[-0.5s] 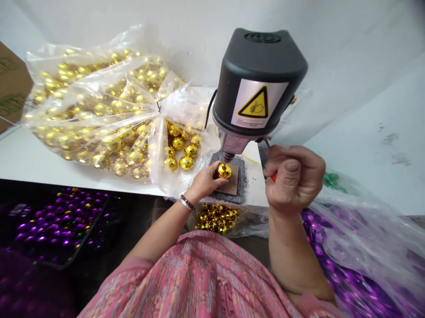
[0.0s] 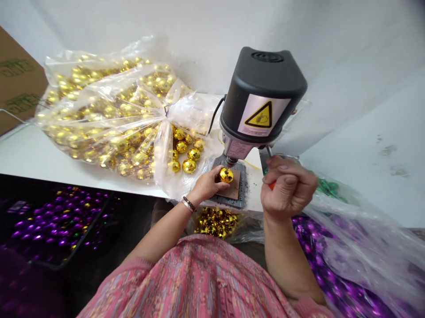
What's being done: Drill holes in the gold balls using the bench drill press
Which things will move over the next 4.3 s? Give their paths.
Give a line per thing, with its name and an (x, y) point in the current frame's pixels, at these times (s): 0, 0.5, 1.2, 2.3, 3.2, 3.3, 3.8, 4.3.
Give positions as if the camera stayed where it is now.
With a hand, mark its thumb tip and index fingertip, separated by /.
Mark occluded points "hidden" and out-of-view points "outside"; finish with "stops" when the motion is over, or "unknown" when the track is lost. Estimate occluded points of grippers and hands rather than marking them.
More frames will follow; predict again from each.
drill press feed lever with red grip: (271, 172) (300, 133) (297, 141) (297, 147) (303, 149) (301, 149) (296, 154) (279, 162)
gold faceted ball: (226, 176) (225, 178) (225, 193) (225, 193) hidden hidden hidden hidden
gold faceted ball: hidden hidden (191, 165) (210, 180) (220, 174) (223, 175) stops
left hand: (229, 185)/(227, 169) (225, 189)/(226, 172) (193, 166)/(190, 160) (216, 182)/(211, 171) (225, 181)/(221, 168) (227, 182)/(223, 167) (229, 184)/(228, 170) (229, 184)/(228, 170)
right hand: (282, 179)/(275, 171) (343, 93)/(309, 107) (339, 108)/(305, 119) (331, 125)/(296, 129) (329, 128)/(294, 133) (329, 127)/(292, 132) (314, 139)/(289, 143) (284, 162)/(274, 157)

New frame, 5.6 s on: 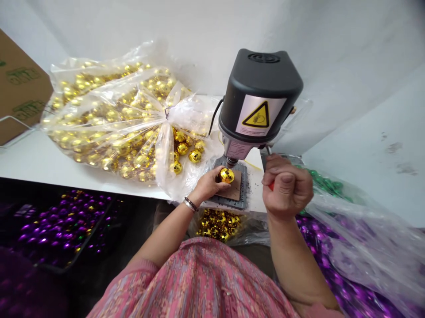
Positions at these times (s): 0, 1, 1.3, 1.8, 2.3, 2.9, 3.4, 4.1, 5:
drill press feed lever with red grip: (271, 170) (292, 152) (292, 149) (297, 116) (298, 115) (298, 135) (281, 150) (264, 165) (295, 127)
gold faceted ball: hidden (195, 154) (197, 157) (225, 171) (234, 171) (233, 173) (232, 173) (227, 174) (216, 240)
left hand: (230, 185)/(229, 170) (200, 155)/(193, 154) (201, 160)/(194, 152) (223, 177)/(215, 168) (227, 181)/(224, 167) (229, 185)/(228, 169) (229, 185)/(229, 169) (229, 186)/(227, 169) (178, 167)/(181, 160)
right hand: (282, 174)/(270, 172) (323, 130)/(294, 135) (320, 129)/(291, 134) (327, 62)/(309, 89) (348, 69)/(307, 87) (325, 106)/(305, 105) unknown

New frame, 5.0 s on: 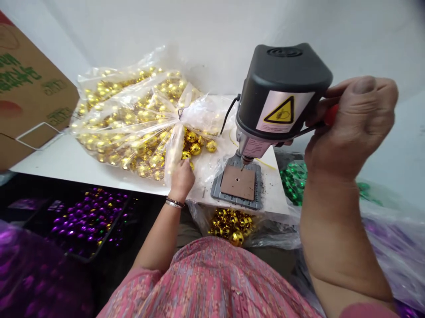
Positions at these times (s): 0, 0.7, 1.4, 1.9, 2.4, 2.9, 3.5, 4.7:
drill press feed lever with red grip: (322, 121) (322, 123) (331, 116) (312, 120) (318, 119) (324, 143) (294, 160) (320, 142)
gold faceted ball: (187, 161) (229, 162) (253, 172) (258, 167) (267, 169) (255, 170) (250, 171) (246, 206)
left hand: (191, 166)/(194, 159) (211, 167)/(213, 158) (234, 179)/(224, 167) (235, 177)/(230, 165) (242, 182)/(239, 167) (243, 183)/(242, 167) (244, 183)/(241, 168) (199, 165)/(205, 158)
right hand: (371, 80)/(327, 91) (370, 81)/(327, 97) (407, 57)/(329, 94) (359, 45)/(336, 83) (403, 31)/(335, 83) (341, 122)/(338, 104) (297, 167)/(299, 153) (361, 114)/(328, 110)

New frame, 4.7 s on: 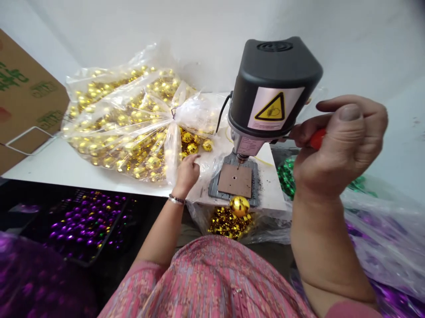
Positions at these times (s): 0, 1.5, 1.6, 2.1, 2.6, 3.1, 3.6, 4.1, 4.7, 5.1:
drill press feed lever with red grip: (311, 139) (317, 114) (316, 107) (317, 101) (319, 103) (321, 102) (313, 103) (318, 102) (310, 144) (295, 158)
gold faceted ball: hidden (222, 175) (222, 175) (228, 172) (231, 174) (229, 169) (232, 169) (235, 173) stops
left hand: (194, 165)/(200, 158) (226, 178)/(218, 167) (226, 176)/(220, 168) (232, 177)/(228, 165) (234, 181)/(233, 167) (233, 175)/(227, 164) (236, 174)/(233, 166) (237, 181)/(234, 165) stops
right hand: (350, 110)/(318, 106) (367, 63)/(320, 86) (370, 43)/(321, 76) (422, 49)/(325, 71) (424, 45)/(324, 73) outside/(328, 72) (362, 34)/(327, 71) outside/(326, 72) (331, 129)/(348, 89) (313, 157)/(305, 135)

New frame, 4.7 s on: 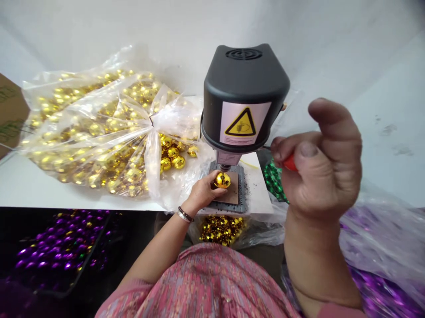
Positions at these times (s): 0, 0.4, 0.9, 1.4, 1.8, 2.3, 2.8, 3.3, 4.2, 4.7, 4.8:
drill press feed lever with red grip: (283, 160) (271, 174) (264, 179) (259, 182) (281, 155) (288, 129) (288, 127) (288, 120) (287, 117) stops
gold faceted ball: (222, 181) (223, 180) (223, 180) (223, 181) (222, 182) (218, 217) hidden hidden hidden hidden hidden
gold faceted ball: hidden hidden hidden hidden hidden (176, 165) (182, 164) (203, 183) (216, 178) (222, 180) (222, 180)
left hand: (224, 190)/(221, 173) (225, 190)/(223, 173) (225, 190)/(223, 172) (226, 191)/(223, 174) (224, 193)/(222, 173) (209, 195)/(212, 180) (186, 167)/(181, 155) (200, 182)/(204, 177) (223, 180)/(216, 174) (226, 188)/(222, 170) (225, 189)/(221, 170)
right hand: (302, 144)/(314, 105) (288, 172)/(278, 149) (280, 179)/(274, 169) (276, 186)/(267, 179) (313, 130)/(288, 125) (329, 77)/(294, 96) (329, 80)/(292, 98) (322, 63)/(292, 89) (336, 61)/(293, 79) (342, 50)/(294, 82) (330, 47)/(293, 83)

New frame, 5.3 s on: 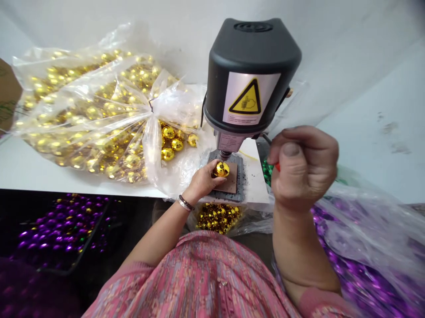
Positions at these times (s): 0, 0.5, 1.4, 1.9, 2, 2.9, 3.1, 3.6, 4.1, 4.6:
drill press feed lever with red grip: (275, 157) (268, 159) (288, 126) (290, 120) (290, 120) (288, 125) (291, 126) (282, 108) (284, 104) (288, 99)
gold faceted ball: (222, 170) (223, 170) (222, 172) (225, 198) (225, 198) hidden hidden hidden hidden hidden
gold faceted ball: hidden hidden hidden hidden hidden (190, 167) (185, 158) (210, 167) (217, 168) (221, 170)
left hand: (225, 178)/(223, 162) (225, 179)/(222, 160) (223, 182)/(222, 164) (184, 172)/(193, 161) (173, 162)/(178, 151) (191, 171)/(189, 161) (190, 161)/(188, 156) (215, 172)/(213, 161) (218, 176)/(219, 161) (225, 175)/(222, 160)
right hand: (287, 147)/(286, 131) (275, 162)/(268, 154) (330, 95)/(298, 103) (337, 74)/(296, 91) (339, 74)/(294, 92) (325, 93)/(289, 106) (326, 93)/(287, 108) (331, 16)/(296, 60) (327, 26)/(300, 64) (328, 29)/(298, 66)

